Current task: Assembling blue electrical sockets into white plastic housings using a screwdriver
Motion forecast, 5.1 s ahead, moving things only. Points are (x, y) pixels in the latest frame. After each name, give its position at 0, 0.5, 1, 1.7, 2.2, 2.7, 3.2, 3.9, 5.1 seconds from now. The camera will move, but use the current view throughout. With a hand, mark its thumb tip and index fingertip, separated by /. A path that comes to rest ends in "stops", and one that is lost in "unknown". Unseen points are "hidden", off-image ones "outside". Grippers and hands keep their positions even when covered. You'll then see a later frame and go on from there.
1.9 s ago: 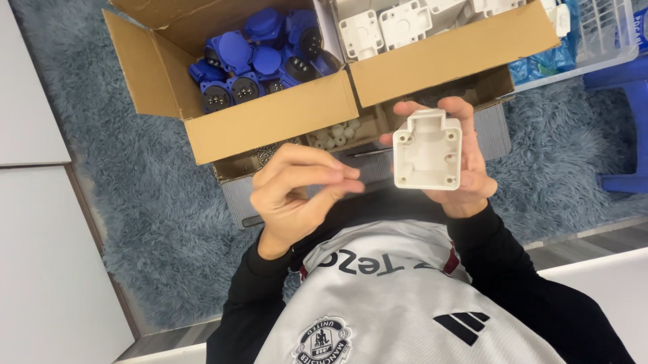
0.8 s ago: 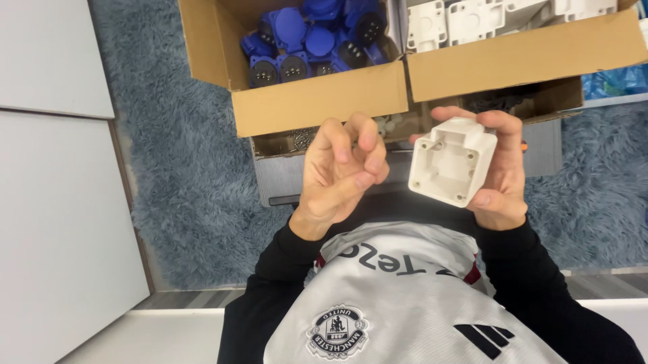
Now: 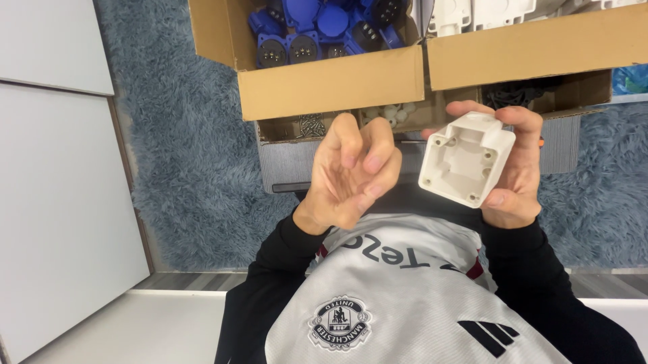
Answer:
white plastic housing: (466, 160) (465, 160) (469, 160) (463, 159) (457, 158) (434, 150) (428, 148) (422, 152) (423, 152)
left hand: (375, 201)/(345, 166) (373, 215)/(342, 172) (369, 194)/(341, 172) (352, 181)/(352, 182) (397, 175)/(404, 138) (427, 186)/(410, 107) (417, 180)/(402, 106) (422, 183)/(415, 134) (421, 181)/(417, 135)
right hand: (489, 196)/(503, 118) (486, 195)/(501, 118) (491, 198)/(507, 120) (484, 196)/(501, 120) (458, 196)/(498, 125) (414, 183)/(474, 133) (467, 171)/(443, 123) (451, 156)/(442, 134) (449, 155)/(439, 134)

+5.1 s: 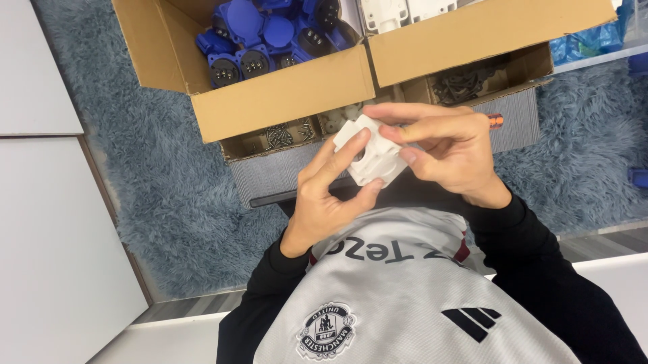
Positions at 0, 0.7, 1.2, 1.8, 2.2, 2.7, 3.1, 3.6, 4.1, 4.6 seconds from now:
left hand: (378, 179)/(364, 136) (377, 179)/(364, 136) (377, 180)/(362, 134) (377, 181)/(359, 136) (377, 185)/(358, 135) (378, 190)/(355, 135) (376, 190)/(353, 134) (364, 182)/(334, 123) (368, 180)/(329, 127) (370, 186)/(328, 134)
right hand: (397, 151)/(385, 132) (394, 152)/(384, 134) (395, 151)/(383, 132) (392, 154)/(380, 134) (397, 152)/(381, 133) (393, 155)/(379, 134) (391, 154)/(376, 132) (386, 175)/(362, 109) (380, 175)/(358, 118) (379, 176)/(358, 124)

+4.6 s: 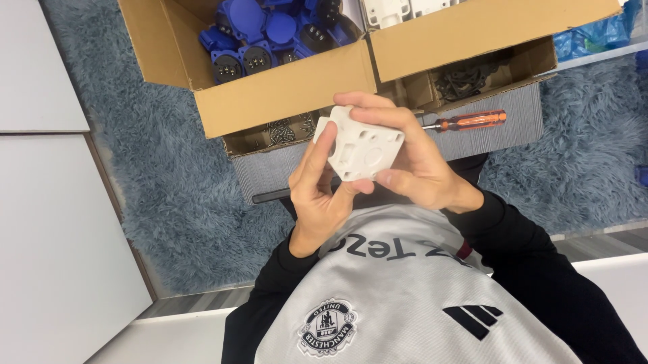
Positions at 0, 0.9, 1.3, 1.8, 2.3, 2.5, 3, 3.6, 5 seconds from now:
white plastic housing: (360, 145) (359, 143) (360, 143) (361, 143) (363, 142) (366, 139) (368, 140) (366, 141) (485, 146)
left hand: (370, 181)/(328, 129) (369, 180)/(328, 131) (369, 181)/(328, 131) (369, 180)/(330, 131) (369, 177)/(330, 128) (370, 177)/(331, 127) (370, 177)/(332, 126) (373, 175)/(336, 128) (411, 170)/(413, 157)
right hand: (377, 170)/(356, 117) (376, 170)/(355, 119) (377, 169)/(355, 119) (378, 168)/(354, 119) (378, 169)/(356, 117) (378, 167)/(357, 115) (379, 172)/(358, 113) (372, 167)/(358, 111) (447, 181)/(451, 117)

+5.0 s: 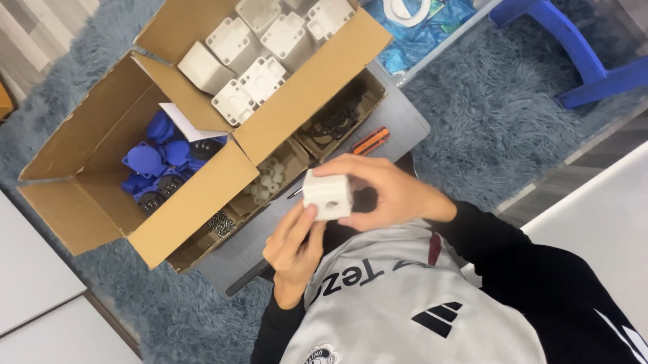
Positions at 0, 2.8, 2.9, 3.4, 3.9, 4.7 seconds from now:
white plastic housing: (327, 195) (306, 6) stops
assembled white housing with blue socket: hidden outside outside (473, 74) (303, 227) (291, 217)
small white threaded cap: hidden hidden hidden hidden (296, 230) (283, 220)
left hand: (325, 216)/(314, 208) (332, 210)/(329, 205) (332, 208)/(330, 203) (334, 218)/(330, 207) (300, 239)/(296, 222) (289, 228)/(275, 211)
right hand: (338, 222)/(314, 171) outside outside (485, 79)/(511, 19) (308, 240)/(294, 215) (300, 224)/(282, 207)

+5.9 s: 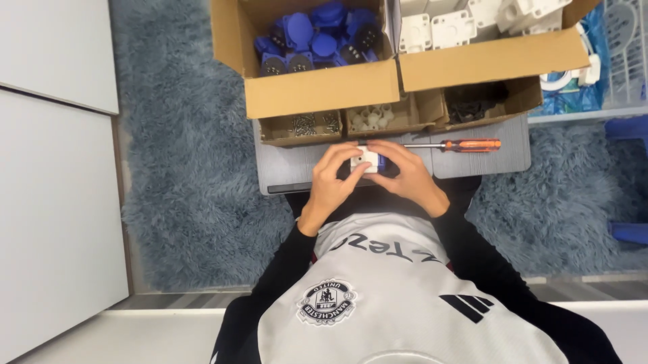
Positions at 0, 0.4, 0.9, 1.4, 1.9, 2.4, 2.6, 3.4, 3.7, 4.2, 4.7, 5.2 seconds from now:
assembled white housing with blue socket: (368, 161) (369, 163) (367, 163) (367, 161) (366, 161) (364, 160) (363, 160) (363, 162) (364, 163) (365, 159) (363, 162) (337, 136)
small white threaded cap: (360, 159) hidden hidden hidden hidden (326, 130) (329, 126) (357, 118) (367, 115) hidden hidden hidden
orange-handled screwdriver: (441, 146) (441, 146) (441, 146) (441, 146) (441, 146) (441, 146) (441, 146) (441, 146) (441, 146) (441, 146) (440, 146) (471, 161)
left hand: (367, 164)/(362, 153) (363, 164)/(373, 159) (360, 163)/(369, 161) (356, 165)/(374, 162) (366, 163)/(362, 158) (309, 123)/(340, 124) (325, 125)/(334, 121) (367, 134)/(368, 125) (361, 128)/(370, 125) (371, 170)/(372, 155) (377, 174)/(373, 152) (359, 156)/(349, 118)
right hand: (366, 174)/(367, 149) (365, 175)/(366, 149) (364, 174)/(365, 148) (362, 172)/(364, 147) (363, 174)/(363, 148) (363, 175)/(363, 149) (362, 175)/(363, 149) (362, 174)/(363, 148) (361, 173)/(363, 148) (370, 179)/(373, 150) (463, 155)/(472, 138) (502, 170)/(509, 156)

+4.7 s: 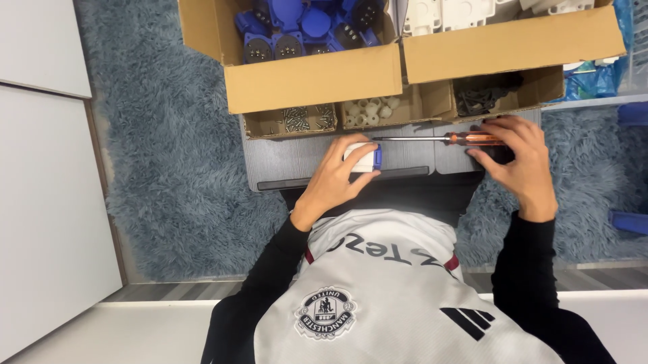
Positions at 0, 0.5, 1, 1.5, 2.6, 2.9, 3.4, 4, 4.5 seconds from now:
assembled white housing with blue socket: (362, 158) (334, 135) (325, 59) stops
orange-handled screwdriver: (447, 139) (480, 156) (481, 70) (461, 66) (457, 65) (455, 68) (455, 70) (454, 72) (452, 75)
left hand: (377, 171)/(374, 147) (359, 156)/(347, 115) (349, 72)/(340, 35) stops
right hand: (471, 148)/(483, 130) (514, 166)/(523, 151) (546, 76)/(554, 64) (520, 62)/(528, 53) (506, 58)/(509, 50) (491, 80)/(512, 60) (500, 61)/(504, 55) (494, 65)/(500, 57) (501, 59)/(495, 62)

